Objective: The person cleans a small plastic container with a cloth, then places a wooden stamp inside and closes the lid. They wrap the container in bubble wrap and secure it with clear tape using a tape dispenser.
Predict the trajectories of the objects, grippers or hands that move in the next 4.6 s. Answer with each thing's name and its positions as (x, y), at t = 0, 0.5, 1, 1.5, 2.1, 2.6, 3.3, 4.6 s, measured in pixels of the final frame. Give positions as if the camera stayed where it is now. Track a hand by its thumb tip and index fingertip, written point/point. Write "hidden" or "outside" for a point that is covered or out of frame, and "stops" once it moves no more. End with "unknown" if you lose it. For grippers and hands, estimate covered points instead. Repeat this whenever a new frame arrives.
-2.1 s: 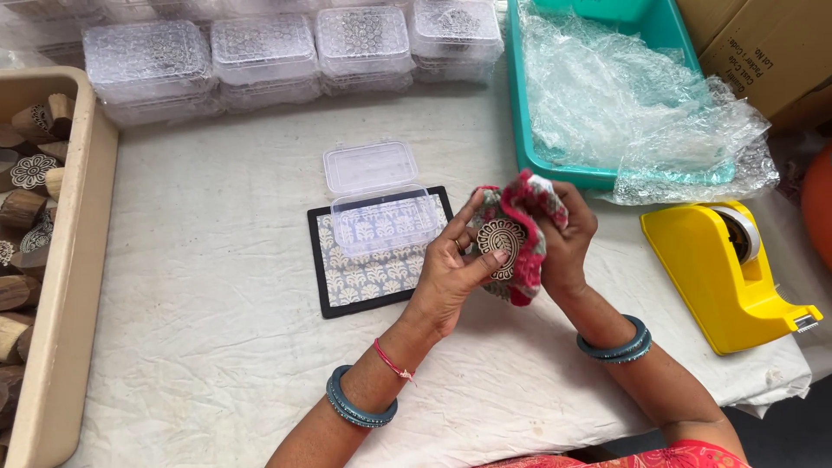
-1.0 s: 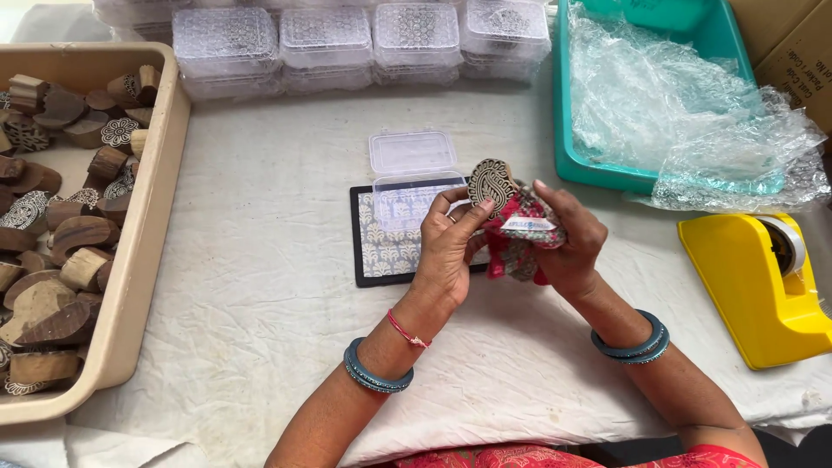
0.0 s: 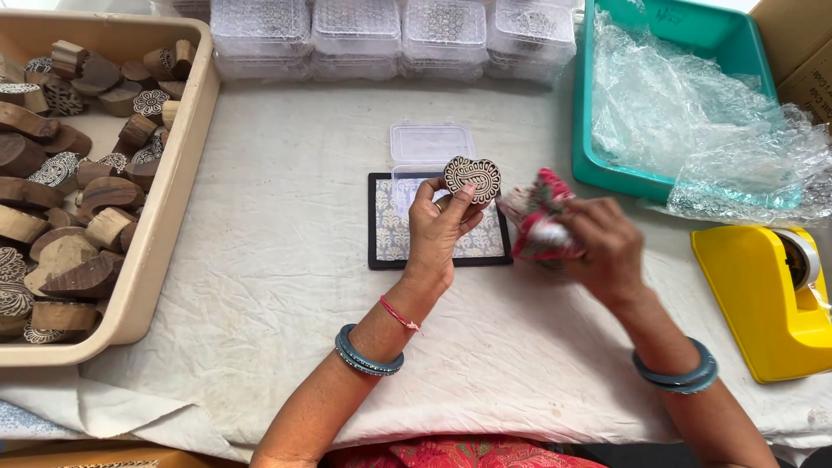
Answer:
carved wooden stamp: (472, 179) (471, 176) (452, 177) (437, 185) (432, 180) stops
red and grey knitted cloth: (542, 221) (624, 235) stops
left hand: (465, 186)/(457, 184) (465, 179)/(461, 171) (421, 224)/(406, 195) (421, 222)/(397, 182) (418, 221)/(394, 183) (416, 218)/(390, 180) (364, 154)/(373, 122) (428, 201)/(413, 145)
right hand: (568, 239)/(562, 217) (470, 207)/(471, 151) (443, 195)/(457, 166) (425, 210)/(447, 191) (464, 151)/(476, 141) (466, 139)/(469, 126) (479, 170)/(471, 157) (459, 207)/(454, 146)

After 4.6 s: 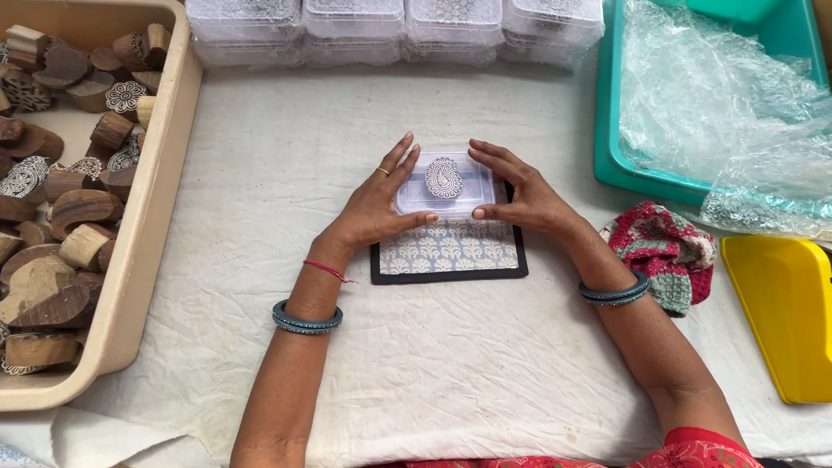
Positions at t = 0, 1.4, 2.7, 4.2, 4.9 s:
bunch of crumpled clear plastic wrap: (715, 110) (715, 110) (746, 96) (773, 118) (743, 117)
left hand: (438, 215)/(422, 149) (439, 247)/(405, 144) (435, 225)/(412, 155) (434, 225)/(408, 155) (576, 200)/(548, 89)
right hand: (472, 222)/(467, 152) (464, 220)/(475, 144) outside outside (738, 75)/(710, 94)

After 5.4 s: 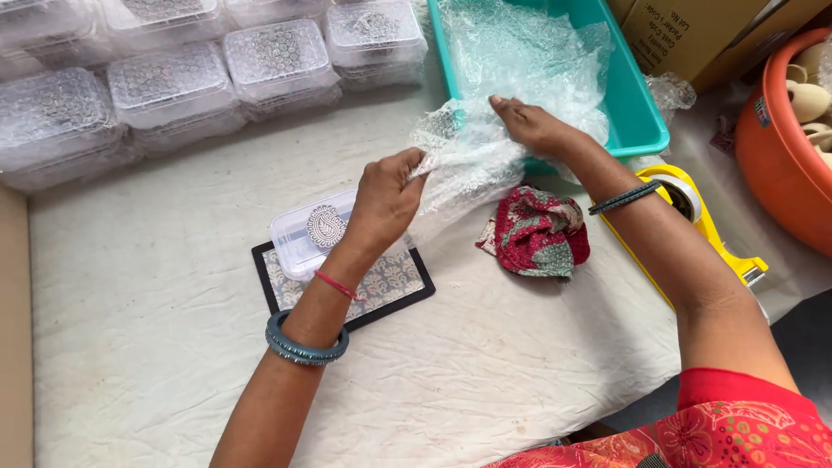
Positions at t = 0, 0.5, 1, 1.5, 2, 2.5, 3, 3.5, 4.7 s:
small bubble wrap sheet: (465, 159) (280, 233) (285, 281) (315, 201) (322, 217) (341, 257) (343, 257) (310, 211) (321, 223)
left hand: (421, 166)/(425, 165) (173, 183)/(232, 187) (262, 216)/(298, 225) (197, 214)/(205, 208) (227, 221)/(167, 175) (272, 242)/(209, 174) (281, 244)/(222, 180) (215, 233)/(221, 230) (267, 257)/(235, 199)
right hand: (497, 98)/(494, 97) (543, 73)/(549, 57) (336, 193)/(320, 136) (389, 126)/(389, 140) (404, 131)/(406, 129) (307, 211)/(295, 199) (302, 212)/(290, 198) (328, 136)/(336, 138) (359, 150)/(357, 129)

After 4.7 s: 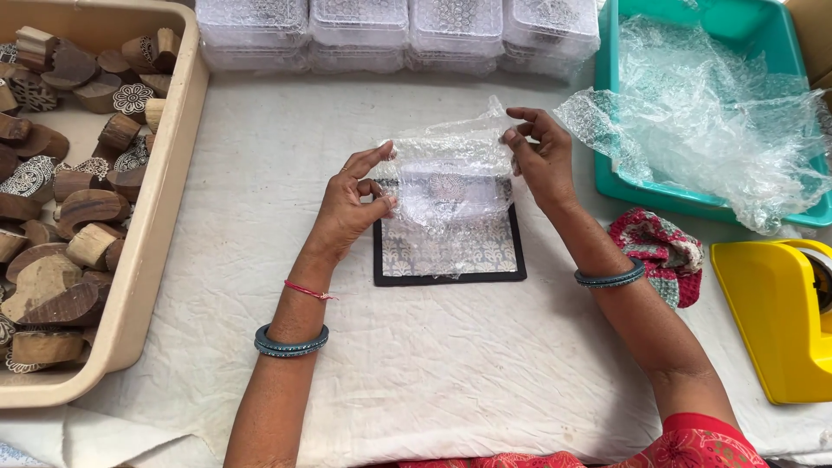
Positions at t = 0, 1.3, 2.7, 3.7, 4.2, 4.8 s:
small bubble wrap sheet: (449, 189) (779, 87) hidden hidden hidden hidden
large bubble wrap sheet: hidden (624, 127) (624, 127) (590, 137) (528, 141) (508, 140)
left hand: (396, 202)/(390, 141) (458, 198)/(448, 159) (447, 203)/(443, 172) (594, 182)/(568, 110) (443, 148)/(459, 123) (409, 141)/(433, 118)
right hand: (507, 133)/(511, 112) outside (655, 148)/(663, 96) (637, 141)/(640, 85) (678, 201)/(670, 175) (610, 105)/(606, 58)

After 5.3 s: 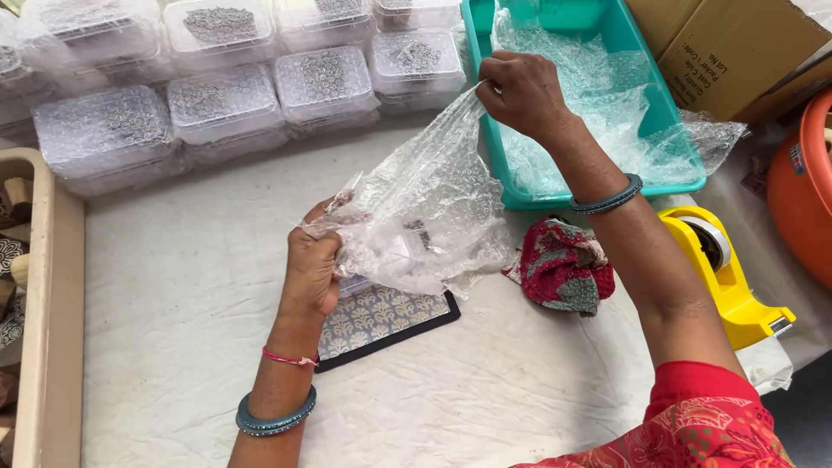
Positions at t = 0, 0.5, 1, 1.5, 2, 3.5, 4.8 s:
large bubble wrap sheet: (422, 208) (429, 224) (457, 241) (408, 275) (347, 225) (357, 213) (395, 220)
left hand: (341, 240)/(347, 197) (456, 179)/(394, 98) (491, 176)/(483, 192) (409, 222)/(425, 219) (243, 162)/(263, 147) (196, 173)/(207, 183) (420, 239)/(392, 186)
right hand: (487, 82)/(490, 87) (499, 129)/(507, 120) (482, 96)/(497, 111) (583, 90)/(610, 71) (435, 163)/(444, 105) (462, 131)/(466, 142) (488, 151)/(494, 113)

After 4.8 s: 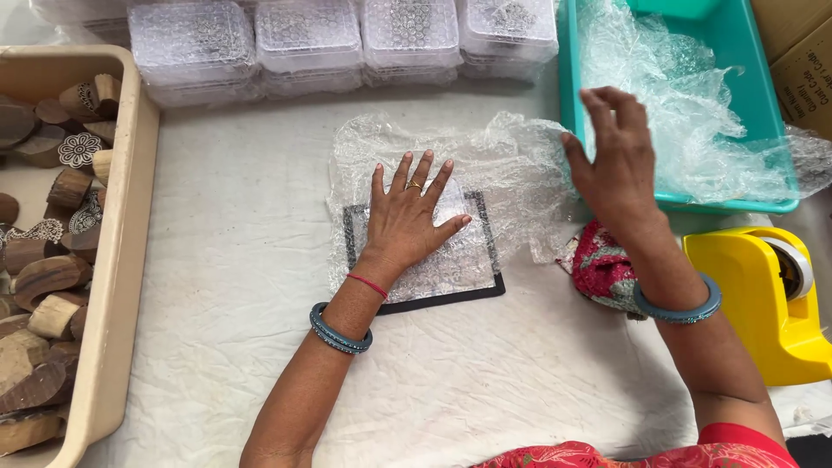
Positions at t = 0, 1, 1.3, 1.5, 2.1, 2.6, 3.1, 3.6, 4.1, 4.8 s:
large bubble wrap sheet: (449, 195) (410, 205) (418, 202) (418, 202) (428, 195) (416, 200) (421, 206) (421, 206) (429, 207) (430, 212)
left hand: (471, 219)/(451, 160) (298, 208)/(286, 177) (395, 201)/(375, 152) (410, 188)/(392, 142) (432, 213)/(390, 167) (431, 213)/(391, 167) (432, 207)/(388, 161) (420, 280)/(389, 184) (425, 243)/(392, 162) (412, 262)/(378, 169)
right hand: (563, 136)/(579, 95) (444, 216)/(437, 171) (452, 230)/(452, 174) (448, 197)/(445, 146) (458, 125)/(455, 110) (369, 128)/(355, 122) (427, 174)/(425, 130) (512, 294)/(504, 252) (432, 245)/(426, 161) (443, 253)/(455, 164)

